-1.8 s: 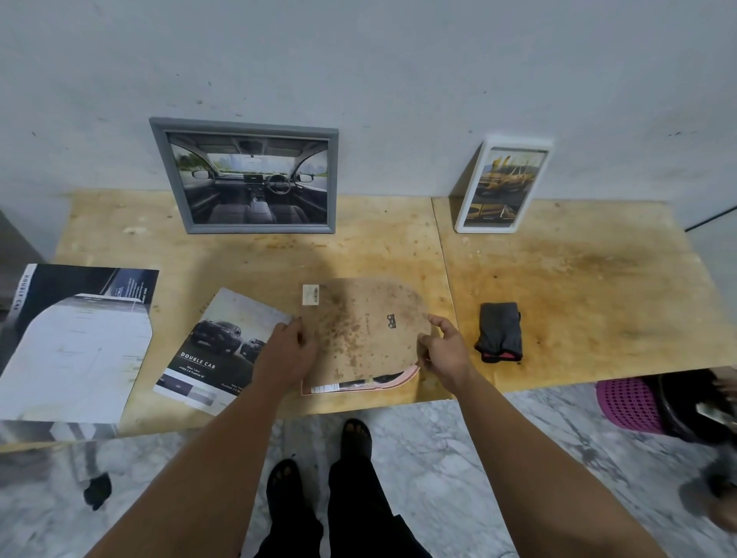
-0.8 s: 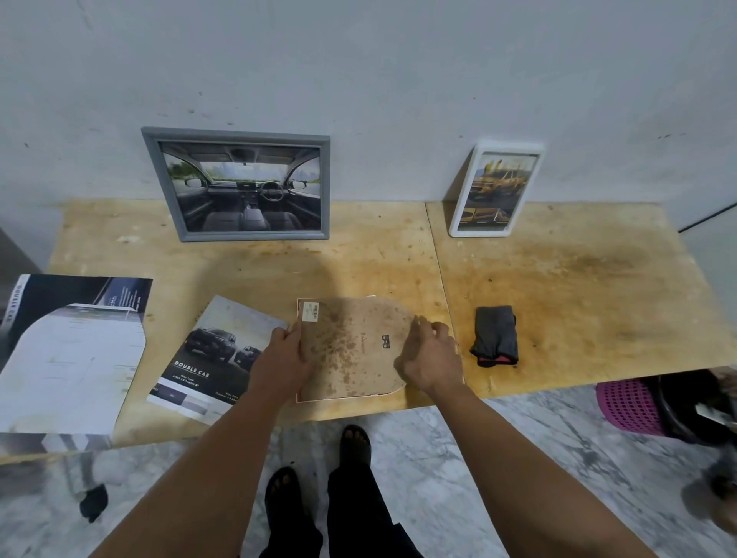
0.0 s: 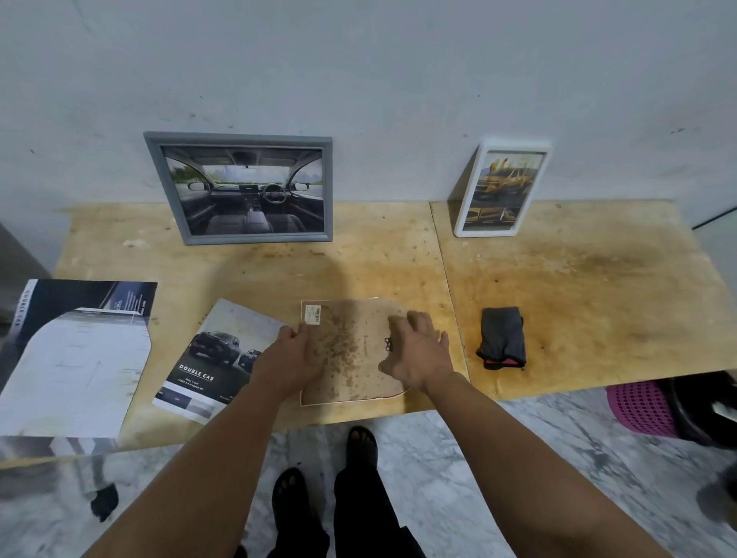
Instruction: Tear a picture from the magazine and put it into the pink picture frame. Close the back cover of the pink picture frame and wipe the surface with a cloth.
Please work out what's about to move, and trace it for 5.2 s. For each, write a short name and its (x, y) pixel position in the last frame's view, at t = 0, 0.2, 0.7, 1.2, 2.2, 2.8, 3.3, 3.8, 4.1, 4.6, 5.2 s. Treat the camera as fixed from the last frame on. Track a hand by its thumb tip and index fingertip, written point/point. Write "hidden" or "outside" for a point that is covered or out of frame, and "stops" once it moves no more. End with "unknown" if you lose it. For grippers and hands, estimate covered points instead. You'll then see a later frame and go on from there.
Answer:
pink arched picture frame: (364, 351) (364, 351) (364, 351) (364, 351) (364, 351) (364, 351) (365, 356) (382, 340) (406, 282) (382, 313) (386, 320)
arched brown backing board: (364, 351) (363, 351) (361, 353) (362, 354) (360, 354) (362, 355) (363, 354) (379, 338) hidden hidden hidden
left hand: (318, 363)/(302, 319) (321, 365)/(303, 320) (322, 364)/(302, 319) (322, 359)/(303, 319) (349, 372)/(338, 322) (329, 391)/(323, 347) (337, 421)/(325, 369) (341, 388)/(339, 359) (359, 304)/(365, 295) (333, 333)/(343, 336) (342, 349)/(340, 355)
right hand: (383, 366)/(394, 318) (369, 363)/(395, 310) (371, 368)/(380, 294) (374, 368)/(377, 302) (374, 370)/(388, 324) (382, 387)/(395, 341) (416, 348)/(421, 345) (444, 346)/(449, 354) (476, 291)/(464, 297) (515, 313)/(527, 326) (498, 316)/(506, 322)

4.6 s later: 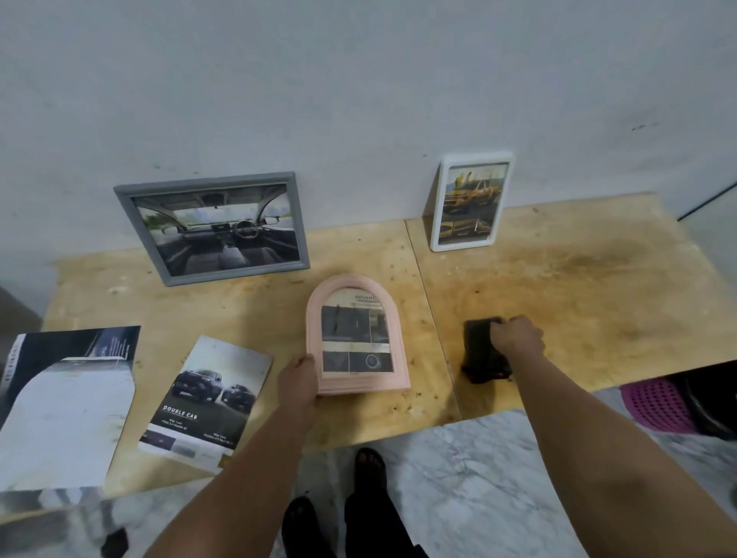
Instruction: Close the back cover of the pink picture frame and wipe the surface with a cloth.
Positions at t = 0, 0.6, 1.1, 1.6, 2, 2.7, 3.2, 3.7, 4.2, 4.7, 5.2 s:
dark gray and red cloth: (486, 349) (481, 336) (426, 320) (385, 316) (349, 312) (348, 349) (353, 309) (353, 343) (364, 336) (348, 335) (346, 371)
left hand: (310, 361)/(321, 363) (321, 376)/(321, 382) (327, 376)/(312, 347) (327, 376)/(311, 344) (325, 374)/(312, 343) (324, 374)/(312, 345) (324, 374)/(312, 344) (324, 373)/(312, 344) (324, 374)/(312, 344) (318, 373)/(311, 344) (318, 373)/(310, 344)
right hand: (495, 323)/(509, 335) (477, 329)/(487, 334) (426, 312)/(410, 308) (387, 292)/(378, 300) (340, 317)/(339, 309) (344, 362)/(339, 355) (353, 318)/(353, 310) (354, 354)/(352, 349) (359, 319)/(374, 334) (344, 351)/(340, 345) (348, 365)/(352, 374)

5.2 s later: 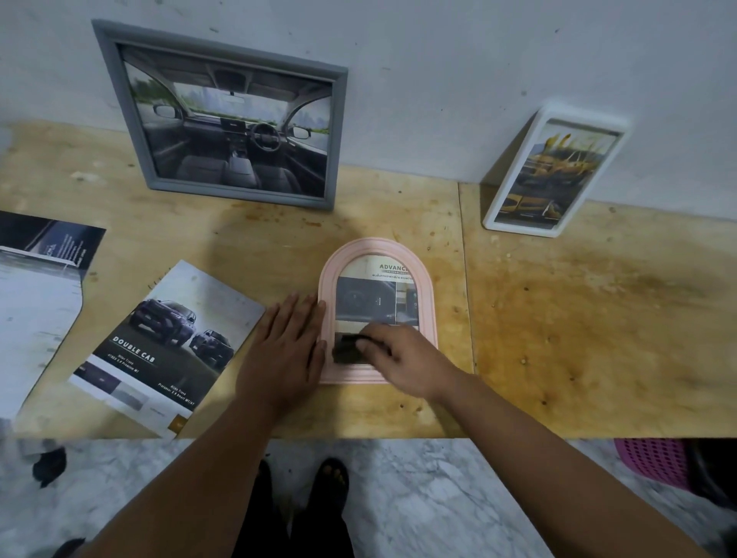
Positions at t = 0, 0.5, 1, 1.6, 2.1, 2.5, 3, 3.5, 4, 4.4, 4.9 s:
dark gray and red cloth: (355, 347) (393, 285) (385, 338) (365, 346) (344, 344) (400, 275) (409, 283) (377, 268) (379, 277) (358, 277) (356, 319)
right hand: (361, 341)/(362, 354) (391, 302)/(390, 289) (379, 356)/(376, 342) (372, 343)/(374, 345) (349, 338)/(352, 346) (406, 263)/(402, 260) (422, 266)/(422, 270) (388, 255)/(386, 256) (392, 276)/(379, 255) (370, 289)/(354, 272) (362, 336)/(341, 320)

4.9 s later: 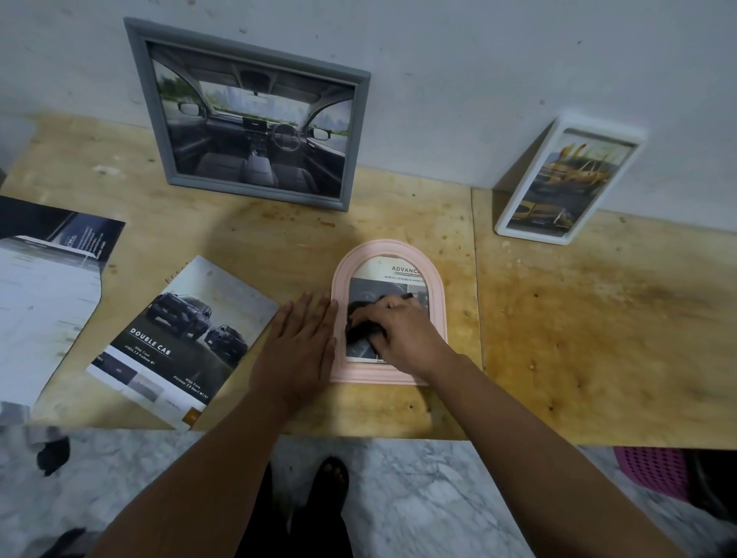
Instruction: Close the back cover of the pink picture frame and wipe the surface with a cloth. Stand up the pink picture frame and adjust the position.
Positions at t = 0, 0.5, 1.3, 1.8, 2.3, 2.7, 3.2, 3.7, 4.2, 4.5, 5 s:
pink arched picture frame: (388, 313) (388, 313) (388, 313) (388, 313) (388, 313) (388, 313) (388, 313) (391, 321) (388, 321) (389, 323) (456, 183)
dark gray and red cloth: (368, 319) (424, 291) (373, 353) (390, 353) (420, 274) (381, 293) (432, 336) (513, 354) stops
left hand: (329, 338)/(328, 303) (329, 338)/(329, 302) (328, 338)/(328, 302) (329, 339)/(329, 302) (329, 339)/(329, 302) (328, 338)/(330, 303) (329, 339)/(328, 305) (338, 322)/(327, 304) (348, 306)/(339, 309) (334, 317)/(333, 287) (408, 195)/(401, 149)
right hand: (374, 336)/(354, 320) (429, 276)/(423, 262) (378, 355)/(372, 352) (395, 354)/(388, 346) (425, 261)/(420, 255) (370, 310)/(365, 289) (453, 315)/(442, 312) (543, 348)/(556, 331) (447, 332)/(445, 334) (449, 349)/(445, 355) (513, 213)/(508, 209)

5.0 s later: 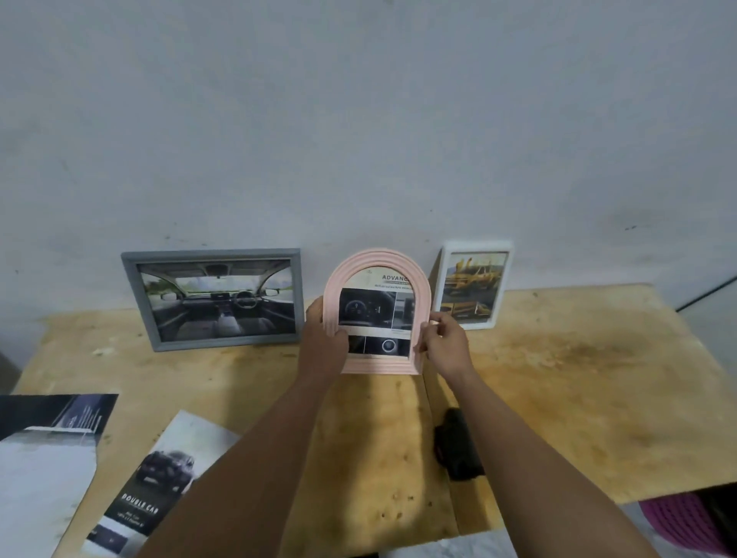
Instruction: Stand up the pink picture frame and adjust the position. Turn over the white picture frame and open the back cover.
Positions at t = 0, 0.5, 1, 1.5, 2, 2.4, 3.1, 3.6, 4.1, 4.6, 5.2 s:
pink arched picture frame: (377, 312) (368, 286) stops
white picture frame: (472, 285) (472, 285) (472, 285) (473, 283) (503, 302) (443, 335) (333, 444) stops
rectangular brown backing board with stand: hidden hidden hidden hidden hidden (413, 329) (335, 441) (335, 445) (330, 439) (331, 439) (347, 417)
magazine page with yellow truck and safety pictures: (472, 286) (472, 286) (472, 286) (473, 284) (504, 302) hidden hidden hidden hidden hidden (326, 455)
left hand: (339, 332)/(327, 299) (349, 310)/(319, 279) (417, 323)/(411, 307) (472, 309)/(429, 287) (471, 306)/(476, 309) (405, 358)/(413, 340) (335, 519)/(345, 496) (309, 512)/(313, 477) (300, 505)/(277, 432) (301, 502)/(277, 426) (305, 505)/(275, 417)
right hand: (426, 325)/(423, 320) (406, 302)/(403, 284) (475, 296)/(471, 287) (510, 282)/(512, 280) (534, 305)/(514, 307) (503, 333)/(485, 334) (389, 429)/(373, 434) (357, 421)/(376, 394) (347, 434)/(377, 392) (348, 433)/(379, 390) (380, 386)/(384, 386)

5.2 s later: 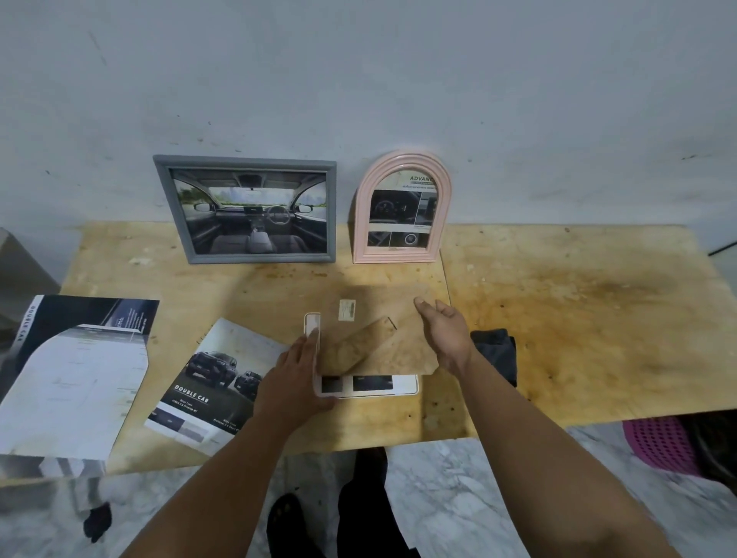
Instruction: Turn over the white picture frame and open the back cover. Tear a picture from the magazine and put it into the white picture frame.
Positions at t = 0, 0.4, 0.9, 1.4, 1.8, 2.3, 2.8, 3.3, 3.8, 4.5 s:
rectangular brown backing board with stand: (379, 331) (476, 292) stops
magazine page with yellow truck and safety pictures: (366, 383) (366, 383) (366, 383) (366, 383) (360, 351) (359, 349) (347, 334) (94, 374) (52, 405) (55, 405)
left hand: (343, 401)/(314, 326) (344, 397)/(323, 335) (344, 399)/(323, 337) (343, 396)/(320, 336) (341, 398)/(318, 338) (338, 397)/(316, 334) (308, 326)/(307, 340) (58, 404)/(61, 427) (24, 441)/outside (177, 424)/(177, 413)
right hand: (415, 303)/(418, 304) (516, 251)/(521, 268) (500, 266)/(513, 256) (394, 343)/(409, 317) (394, 349)/(407, 321) (399, 344)/(402, 320) (401, 315)/(399, 295) (186, 342)/(189, 325) (152, 354)/(153, 336) (248, 342)/(242, 333)

